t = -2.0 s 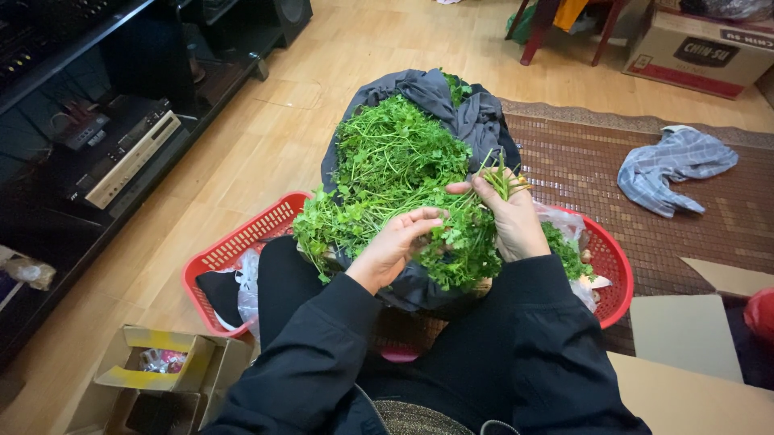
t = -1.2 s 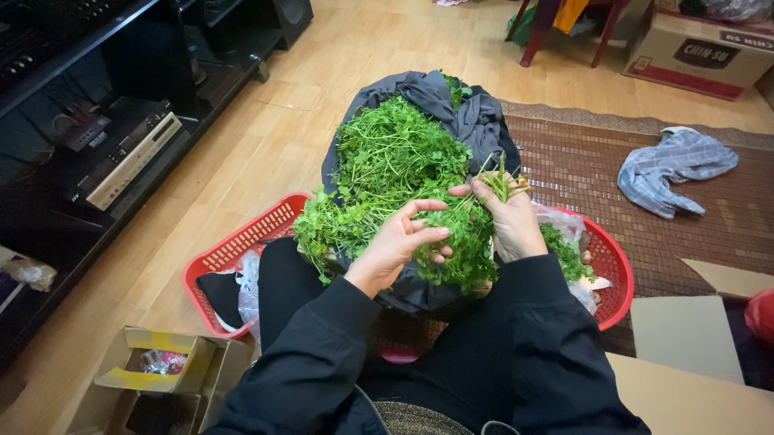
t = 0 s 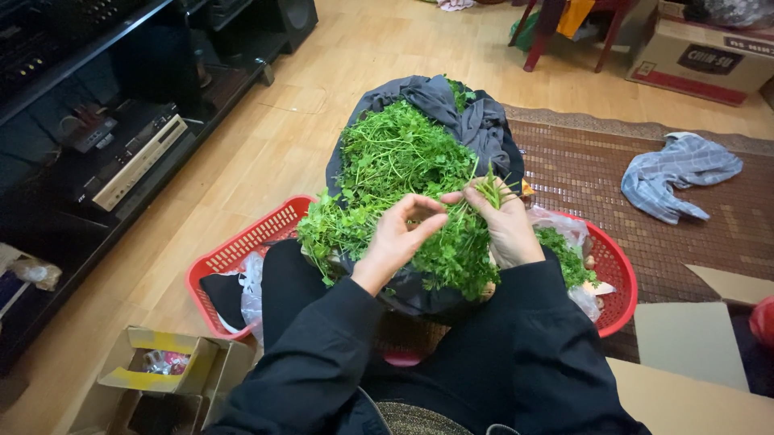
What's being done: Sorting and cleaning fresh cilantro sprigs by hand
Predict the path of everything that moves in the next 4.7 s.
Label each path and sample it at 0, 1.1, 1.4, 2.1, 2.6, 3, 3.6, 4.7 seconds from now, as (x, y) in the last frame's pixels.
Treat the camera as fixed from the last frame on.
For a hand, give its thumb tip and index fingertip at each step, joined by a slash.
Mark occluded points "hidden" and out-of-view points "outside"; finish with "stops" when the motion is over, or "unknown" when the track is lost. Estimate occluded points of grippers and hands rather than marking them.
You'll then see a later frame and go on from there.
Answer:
bunch of cilantro: (469, 239) (457, 248) (469, 235) (477, 249) (464, 260) (472, 250) (488, 249) (497, 246)
left hand: (446, 221)/(439, 209) (443, 218)/(444, 212) (438, 230)/(436, 215) (418, 204)/(412, 194) (439, 223)/(429, 210) (427, 214)/(438, 212) (367, 198)/(361, 188) (390, 209)/(391, 200)
right hand: (470, 188)/(475, 185) (455, 197)/(459, 192) (474, 186)/(475, 185) (477, 187)/(471, 181) (447, 200)/(447, 205) (481, 182)/(483, 195) (490, 180)/(484, 184) (517, 172)/(503, 184)

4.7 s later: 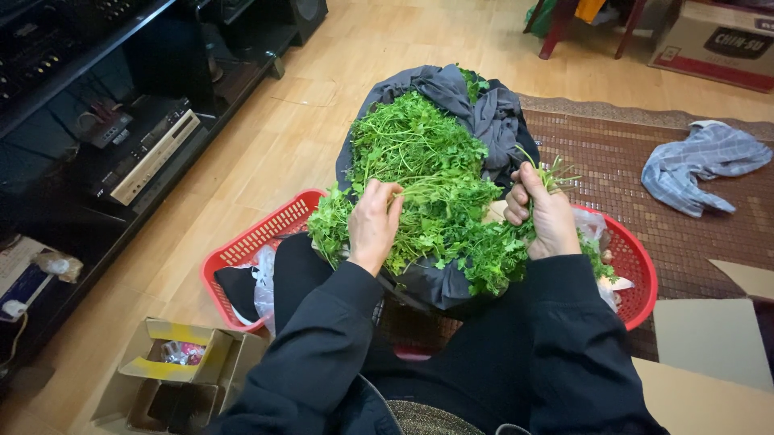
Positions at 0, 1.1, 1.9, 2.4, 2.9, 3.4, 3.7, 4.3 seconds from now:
bunch of cilantro: (508, 239) (451, 186) (493, 106) (496, 120) (497, 124) (445, 104) (457, 111) (454, 119)
left hand: (399, 201)/(400, 193) (422, 146)/(422, 139) (419, 143)/(420, 137) (419, 133)/(420, 124) (419, 128)/(420, 120) (417, 126)/(418, 118) (416, 125)/(418, 116) (416, 133)/(415, 124)
right hand: (530, 163)/(515, 175) (443, 161)/(447, 143) (494, 51)/(496, 49) (491, 69)/(489, 67) (491, 73)/(491, 70) (434, 102)/(421, 70) (438, 97)/(433, 83) (438, 98)/(444, 92)

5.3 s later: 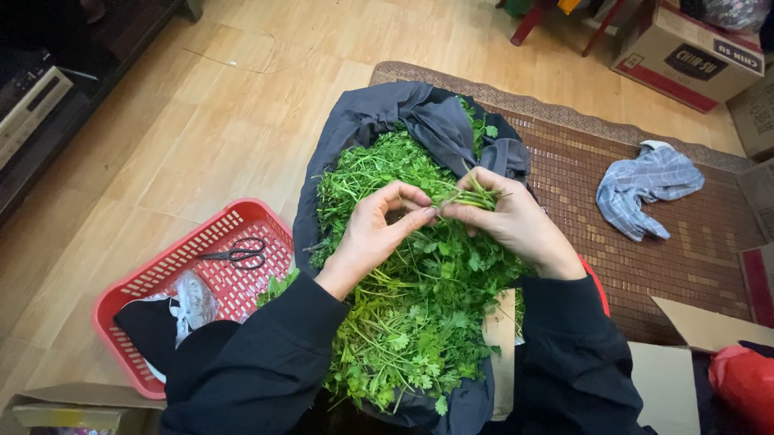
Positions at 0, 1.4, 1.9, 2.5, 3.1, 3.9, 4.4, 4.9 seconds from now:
bunch of cilantro: (472, 242) (532, 220) (509, 236) (500, 222) (544, 201) (586, 198) (577, 214) (581, 225)
left hand: (431, 216)/(429, 202) (444, 250)/(443, 235) (437, 230)/(441, 212) (447, 258)/(448, 238) (433, 245)/(433, 242) (429, 239)/(432, 234) (437, 241)/(435, 235) (436, 241)/(434, 236)
right hand: (446, 215)/(455, 203) (553, 175)/(552, 160) (509, 201)/(505, 192) (501, 183)/(501, 170) (589, 149)/(592, 143) (664, 147)/(660, 143) (662, 147)/(659, 139) (655, 144)/(654, 142)

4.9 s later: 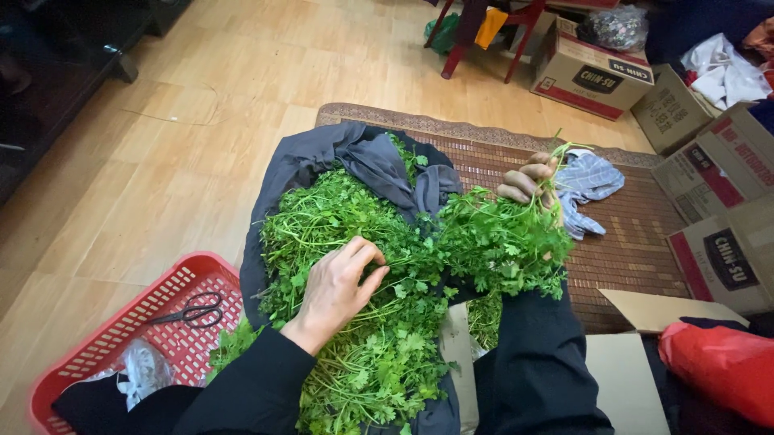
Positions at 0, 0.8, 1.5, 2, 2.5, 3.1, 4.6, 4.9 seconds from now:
bunch of cilantro: (510, 236) (464, 239) (429, 243) (410, 251) (407, 252) (410, 247) (474, 227) (463, 226)
left hand: (382, 270)/(378, 266) (394, 251)/(388, 240) (417, 261)/(403, 245) (395, 247)/(388, 236) (373, 237)/(372, 234) (368, 239)/(375, 241) (397, 324)/(394, 310) (406, 314)/(409, 293)
right hand: (556, 158)/(553, 156) (481, 170)/(474, 173) (428, 180)/(424, 184) (387, 204)/(390, 199) (399, 198)/(399, 196) (413, 191)/(413, 186) (515, 155)/(498, 155) (495, 161)/(485, 160)

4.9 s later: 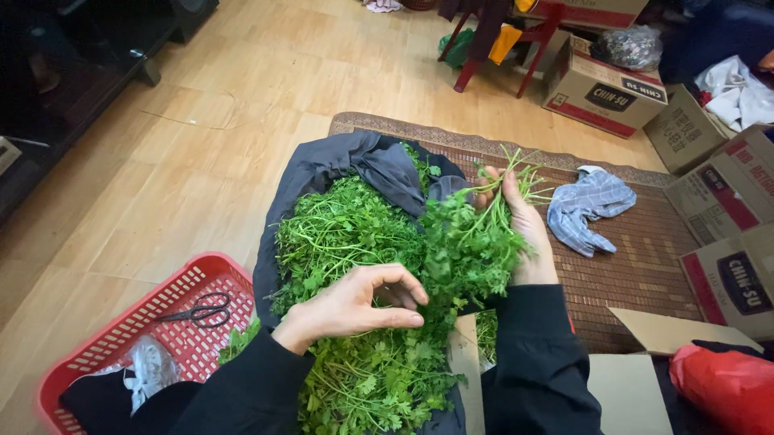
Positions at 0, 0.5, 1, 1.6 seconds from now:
bunch of cilantro: (476, 239) (486, 252) (525, 264) (570, 289)
left hand: (418, 326)/(421, 305) (418, 320)/(421, 299) (406, 318)/(409, 300) (399, 309)/(410, 295)
right hand: (511, 175)/(501, 174) (521, 173)/(509, 169) (578, 176)/(572, 190) (592, 255)/(587, 258)

